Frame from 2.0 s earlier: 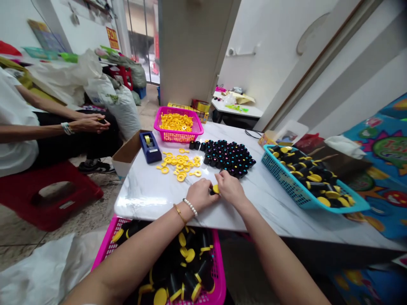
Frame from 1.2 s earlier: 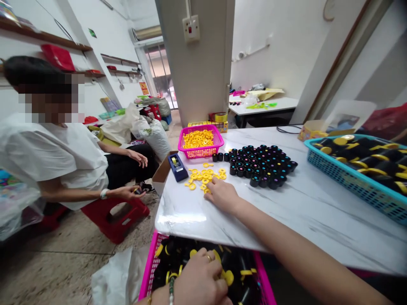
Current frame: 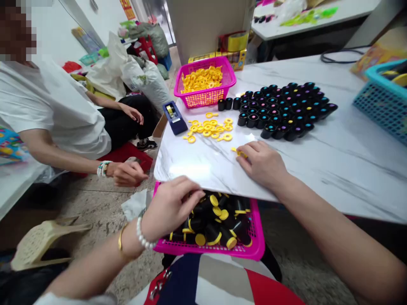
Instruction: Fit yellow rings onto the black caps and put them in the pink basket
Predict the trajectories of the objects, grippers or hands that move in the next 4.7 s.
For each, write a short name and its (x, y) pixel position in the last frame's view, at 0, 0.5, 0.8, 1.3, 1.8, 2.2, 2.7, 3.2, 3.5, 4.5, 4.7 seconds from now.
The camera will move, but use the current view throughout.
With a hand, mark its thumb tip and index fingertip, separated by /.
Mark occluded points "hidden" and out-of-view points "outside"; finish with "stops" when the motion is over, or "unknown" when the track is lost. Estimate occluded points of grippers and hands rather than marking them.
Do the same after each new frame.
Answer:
yellow plastic ring: (240, 153) (235, 151) (247, 147) (236, 167) (270, 163) (287, 160) (265, 165) (256, 161) stops
left hand: (200, 190)/(200, 192) (187, 204)/(188, 210) unknown
right hand: (240, 156)/(237, 152) (240, 154)/(237, 151) (246, 150)/(244, 142) (245, 188)/(232, 177) (276, 165)/(270, 154) (290, 163)/(284, 158) (270, 158)/(264, 157) (256, 152)/(256, 158) (255, 151)/(258, 158) (258, 153)/(261, 153) (271, 150)/(263, 156)

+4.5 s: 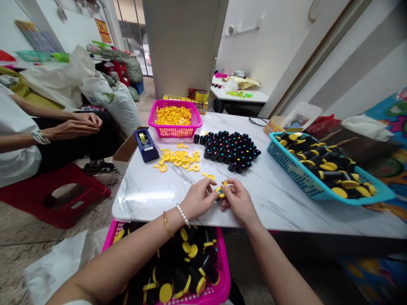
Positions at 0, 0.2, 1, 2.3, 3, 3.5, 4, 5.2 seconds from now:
yellow plastic ring: (211, 177) (211, 177) (211, 177) (211, 177) (213, 179) (229, 184) (220, 183) (220, 184)
black cap: hidden hidden hidden hidden (207, 150) (218, 183) (216, 186) (216, 187)
left hand: (222, 192)/(218, 186) (224, 199)/(221, 189) (224, 205)/(224, 201) (183, 170)/(182, 165) (212, 152)/(208, 146) (222, 191)/(220, 185) (223, 192)/(218, 190) (221, 191)/(221, 186)
right hand: (222, 183)/(223, 183) (230, 181)/(224, 185) (223, 193)/(222, 195) (220, 251)/(215, 240) (217, 182)/(216, 182) (232, 178)/(229, 178) (221, 175)/(223, 181) (228, 177)/(220, 182)

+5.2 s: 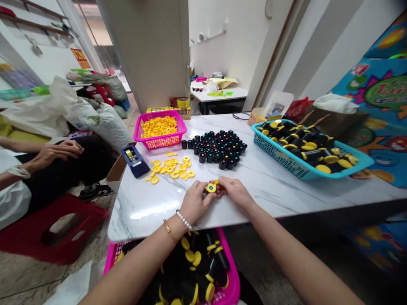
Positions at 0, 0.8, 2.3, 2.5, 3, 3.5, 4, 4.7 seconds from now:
yellow plastic ring: (211, 187) (214, 207) hidden hidden hidden hidden hidden hidden
black cap: (207, 191) (210, 204) hidden hidden hidden hidden hidden hidden
yellow plastic ring: hidden hidden (184, 188) (220, 190) (233, 187) (231, 196) (230, 198) (214, 186)
black cap: hidden hidden hidden hidden (221, 164) (214, 187) (213, 187) (211, 189)
left hand: (213, 194)/(212, 188) (212, 211)/(211, 203) (184, 190)/(183, 194) (220, 187)/(216, 194) (228, 166)/(221, 163) (216, 192)/(214, 187) (215, 193)/(215, 186) (215, 193)/(214, 189)
right hand: (216, 179)/(211, 185) (210, 209)/(211, 206) (205, 238)/(196, 227) (224, 191)/(220, 184) (234, 184)/(230, 181) (235, 193)/(223, 188) (229, 199)/(227, 196) (212, 184)/(216, 182)

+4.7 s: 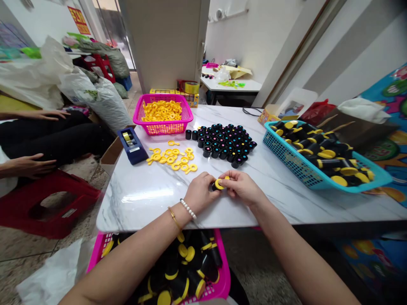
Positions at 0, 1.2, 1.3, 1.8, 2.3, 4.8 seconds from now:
yellow plastic ring: (219, 184) (221, 186) (220, 186) (221, 187) (220, 193) hidden
black cap: (214, 186) (216, 189) (215, 189) (217, 191) (215, 195) hidden
left hand: (219, 190)/(219, 187) (224, 192)/(222, 186) (225, 193)/(221, 187) (221, 195)/(217, 192) (224, 198)/(220, 195) unknown
right hand: (218, 181)/(221, 180) (230, 184)/(224, 183) (230, 183)/(223, 183) (218, 191)/(218, 185) (221, 187)/(224, 187) (126, 162)/(142, 150)

